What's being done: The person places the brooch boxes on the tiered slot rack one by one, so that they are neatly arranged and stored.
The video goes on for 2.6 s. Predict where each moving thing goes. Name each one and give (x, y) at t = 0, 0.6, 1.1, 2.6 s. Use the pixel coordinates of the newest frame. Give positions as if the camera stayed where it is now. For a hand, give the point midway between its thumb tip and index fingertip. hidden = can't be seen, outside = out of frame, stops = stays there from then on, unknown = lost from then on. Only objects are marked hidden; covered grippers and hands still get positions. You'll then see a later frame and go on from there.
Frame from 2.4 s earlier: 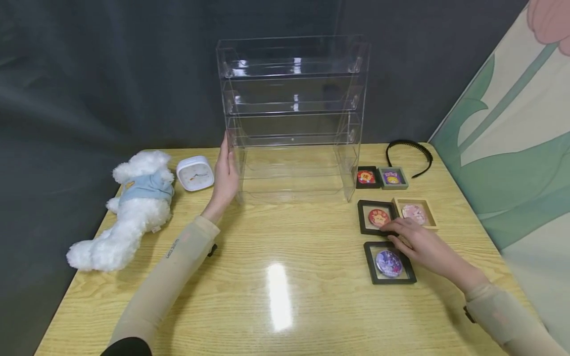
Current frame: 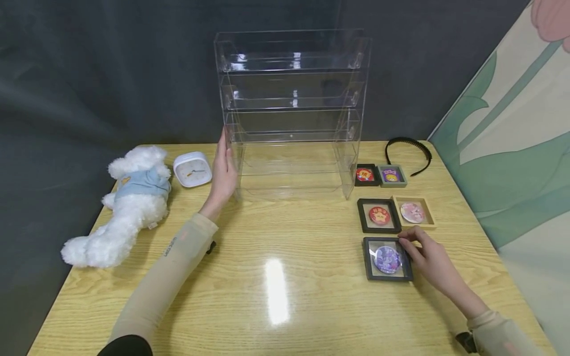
black brooch box with purple badge: (387, 259) (386, 255) (374, 221) (289, 58)
right hand: (407, 238) (404, 233) (397, 201) (314, 30)

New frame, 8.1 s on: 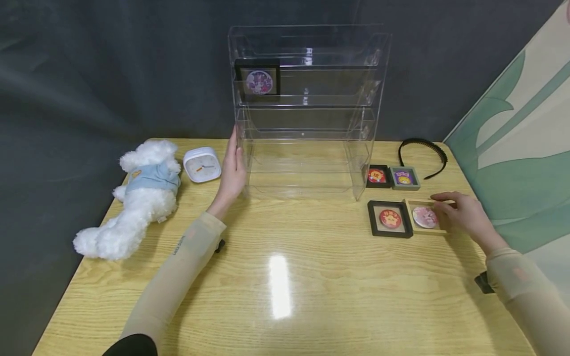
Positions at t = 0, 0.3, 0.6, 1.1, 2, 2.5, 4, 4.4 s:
yellow brooch box with pink badge: (426, 217) (426, 217) (425, 217) (426, 217) (429, 217) (433, 211) (380, 146) (369, 124)
right hand: (440, 201) (443, 201) (444, 202) (444, 201) (446, 200) (452, 194) (405, 125) (396, 101)

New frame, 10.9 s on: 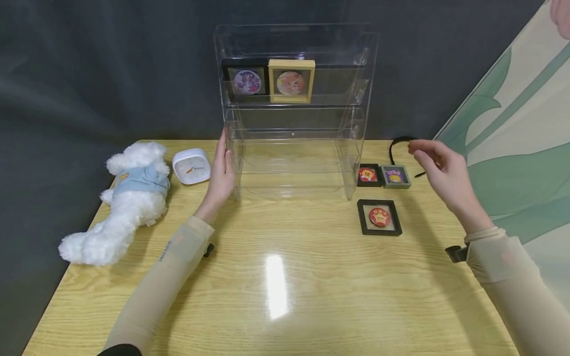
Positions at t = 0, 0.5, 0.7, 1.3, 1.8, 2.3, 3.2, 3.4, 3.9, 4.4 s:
large black brooch box with red star badge: (379, 217) (379, 217) (379, 217) (380, 217) (380, 217) (383, 216) (387, 208) (388, 202) (398, 161) (391, 137)
right hand: (419, 148) (402, 186) (397, 192) (397, 201) (395, 201) (398, 201) (406, 190) (409, 185) (423, 143) (417, 118)

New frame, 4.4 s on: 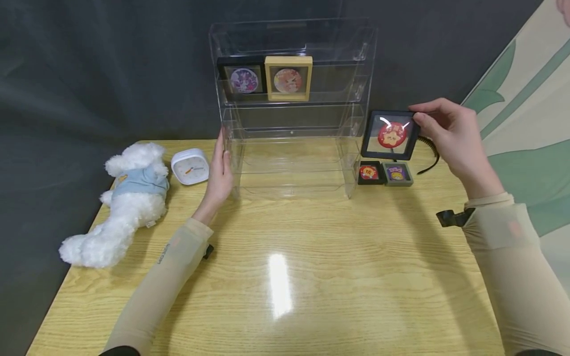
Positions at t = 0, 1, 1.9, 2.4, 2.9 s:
large black brooch box with red star badge: (391, 134) (381, 110) (368, 77) (362, 66) (355, 43)
right hand: (418, 114) (409, 87) (396, 51) (392, 38) (385, 13)

